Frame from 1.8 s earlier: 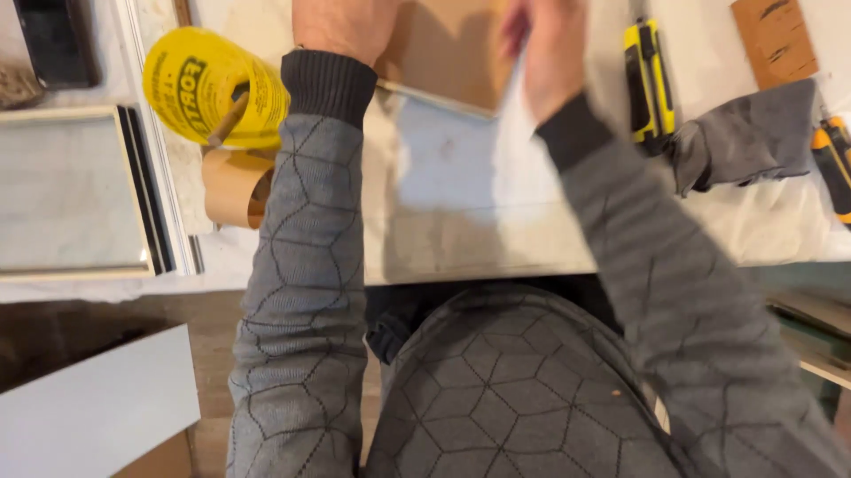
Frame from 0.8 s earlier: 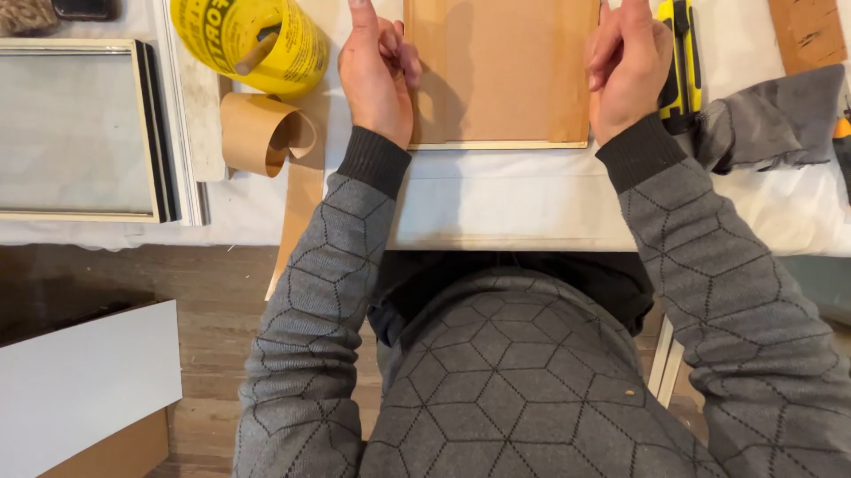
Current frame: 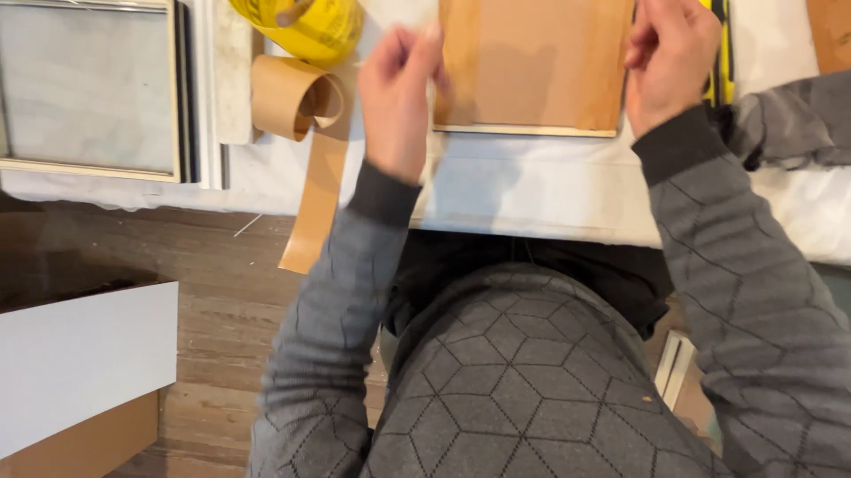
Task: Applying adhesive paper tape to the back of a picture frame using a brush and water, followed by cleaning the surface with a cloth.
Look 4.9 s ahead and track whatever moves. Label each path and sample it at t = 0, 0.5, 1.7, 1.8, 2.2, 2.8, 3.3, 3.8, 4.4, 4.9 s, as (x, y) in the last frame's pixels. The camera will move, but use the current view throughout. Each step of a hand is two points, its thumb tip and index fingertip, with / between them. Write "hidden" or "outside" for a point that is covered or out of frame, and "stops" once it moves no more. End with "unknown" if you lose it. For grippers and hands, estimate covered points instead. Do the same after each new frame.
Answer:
roll of brown paper tape: (295, 97) (295, 97) (539, 222) (653, 162) (728, 101) (698, 113) (718, 115) stops
left hand: (427, 28)/(434, 63) (316, 135)/(202, 105) (451, 284)/(426, 158) (467, 268)/(459, 196) (428, 122)/(411, 93) (433, 93)/(421, 50) (474, 105)/(461, 53) (420, 102)/(399, 65) (435, 107)/(406, 57) (436, 108)/(409, 60)
right hand: outside/(650, 36) (755, 62)/(709, 104) (548, 222)/(534, 143) (678, 103)/(630, 85) (753, 97)/(768, 56) (699, 137)/(722, 75) (501, 114)/(506, 41) (482, 101)/(503, 104) (477, 100)/(499, 105) (474, 102)/(500, 105)

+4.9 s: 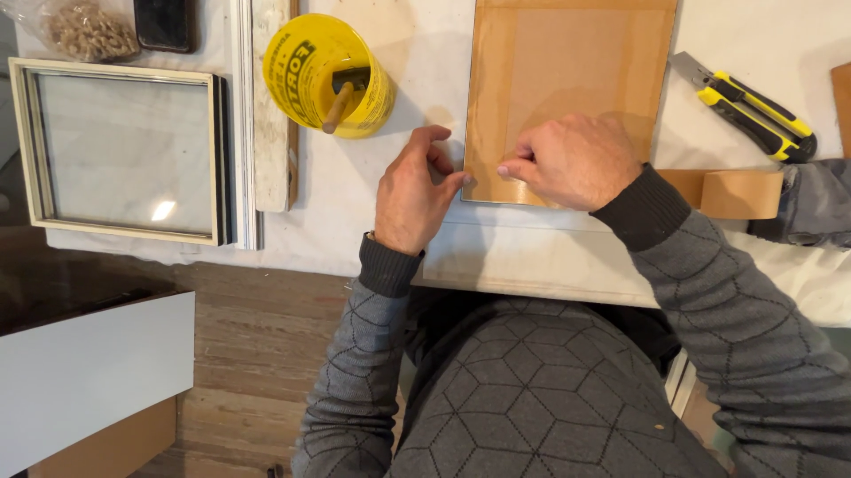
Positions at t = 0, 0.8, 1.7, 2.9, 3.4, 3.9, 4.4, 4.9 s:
roll of brown paper tape: (741, 194) hidden hidden (765, 194) (717, 177) (744, 181) (751, 198) (746, 182)
left hand: (467, 179)/(444, 136) (470, 172)/(471, 164) (469, 176)/(470, 166) (471, 175)/(474, 164) (470, 179)/(482, 173) (658, 242)/(653, 206) (750, 265)/(749, 231) (778, 243)/(767, 230)
right hand: (505, 173)/(529, 174) (631, 191)/(665, 159) (640, 196)/(676, 175) (671, 200)/(685, 189) (693, 207)/(697, 163) (721, 214)/(723, 202) (780, 257)/(796, 223) (781, 242)/(783, 230)

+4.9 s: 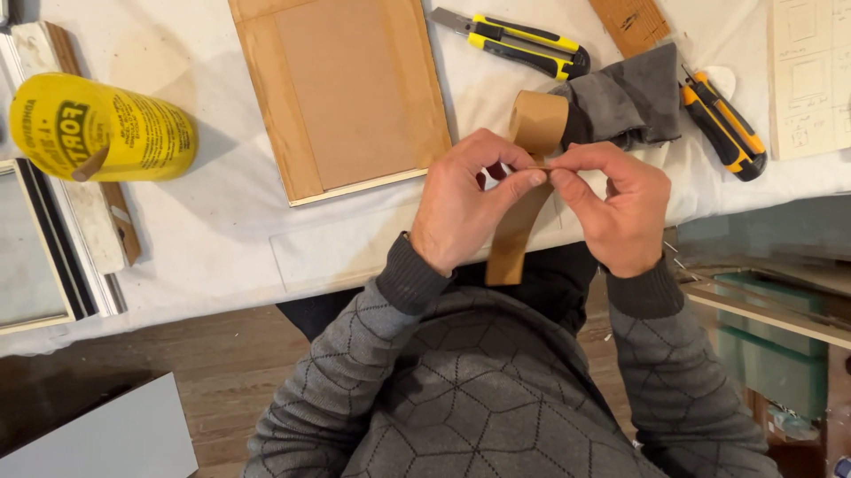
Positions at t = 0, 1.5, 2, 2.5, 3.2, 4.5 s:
yellow and black utility knife: (524, 45) (524, 45) (524, 45) (524, 45) (524, 45) (594, 280)
left hand: (540, 179)/(527, 170) (516, 192)/(514, 170) (509, 195)/(506, 190) (534, 216)/(529, 210) (500, 205)/(496, 196) (493, 199)/(503, 182)
right hand: (557, 175)/(558, 162) (543, 191)/(548, 181) (588, 175)/(581, 173) (378, 399)/(357, 344) unknown

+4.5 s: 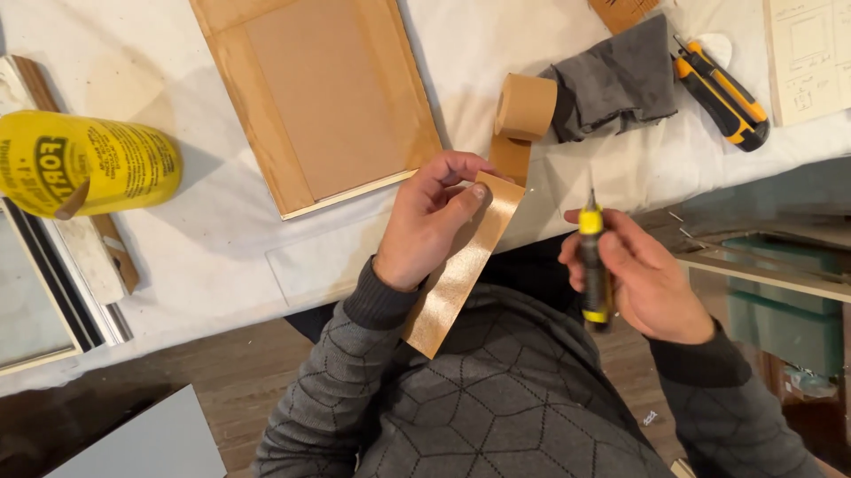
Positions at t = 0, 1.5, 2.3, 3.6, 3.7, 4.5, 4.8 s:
yellow and black utility knife: (593, 263) (522, 30) stops
orange and black utility knife: (719, 93) (719, 93) (688, 111) hidden hidden (642, 245) (606, 250)
left hand: (478, 192)/(487, 173) (475, 199)/(485, 183) (484, 194)/(492, 180) (510, 196)/(506, 177) (511, 197)/(509, 179) (501, 189)/(501, 173) (502, 188)/(500, 179)

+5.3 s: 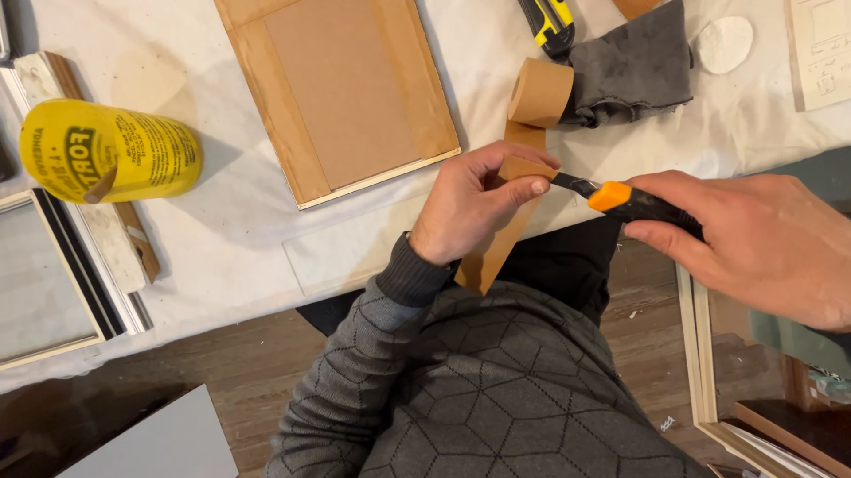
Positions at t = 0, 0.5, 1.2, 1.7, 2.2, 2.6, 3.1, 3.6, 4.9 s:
roll of brown paper tape: (541, 93) (541, 93) (541, 93) (541, 93) (541, 93) (541, 93) (541, 93) (541, 93) (499, 160)
orange and black utility knife: (630, 204) (623, 201) (621, 199) (618, 199) (642, 175) (662, 211) (622, 206) (628, 203) (709, 133)
left hand: (546, 187)/(551, 163) (546, 189)/(543, 172) (540, 196)/(530, 191) (539, 199)/(526, 192) (538, 208)/(541, 196) (534, 202)/(541, 182) (541, 206)/(545, 181) (537, 206)/(530, 198) (371, 235)/(358, 202)
right hand: (631, 235)/(635, 188) (628, 229)/(632, 186) (626, 227)/(629, 184) (618, 225)/(625, 189) (642, 206)/(644, 166) (664, 238)/(668, 196) (622, 232)/(625, 187) (641, 220)/(640, 181) (496, 189)/(513, 119)

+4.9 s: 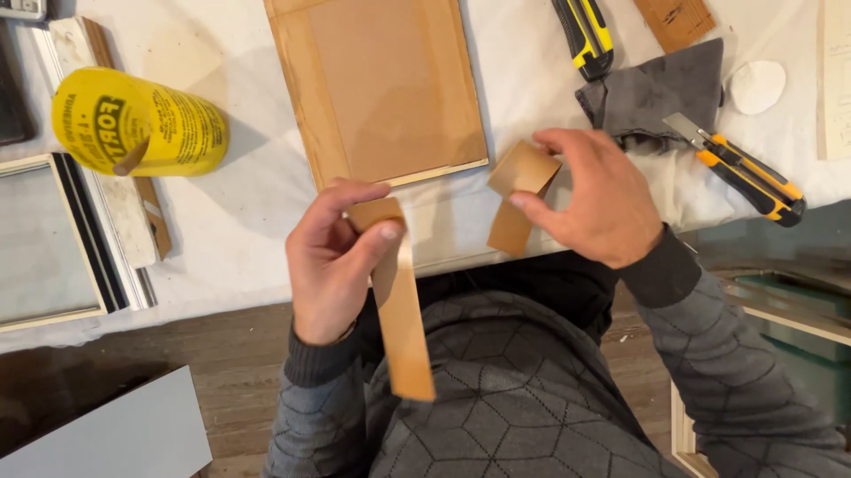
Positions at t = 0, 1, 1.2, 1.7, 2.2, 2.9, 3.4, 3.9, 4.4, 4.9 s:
strip of brown paper tape: (399, 303) (416, 235) (415, 225) (411, 237) (414, 237) (390, 245) stops
foam brush with wooden handle: (132, 158) (132, 158) (132, 158) (132, 158) (132, 158) (132, 158) (216, 187) (300, 215) (383, 243) (433, 247)
left hand: (397, 230)/(388, 196) (348, 229)/(336, 216) (334, 240)/(324, 229) (336, 265)/(327, 262) (344, 250)/(327, 231) (258, 244)/(246, 283) (252, 243)/(216, 236) (251, 242)/(222, 233) (260, 251)/(247, 234) (261, 253)/(255, 239)
right hand: (519, 199)/(545, 133) (443, 216)/(438, 198) (475, 230)/(481, 214) (500, 223)/(500, 213) (485, 223)/(510, 226) (407, 180)/(437, 177) (121, 180)/(125, 156) (194, 132)/(201, 118) (393, 239)/(393, 236) (444, 252)/(434, 242)

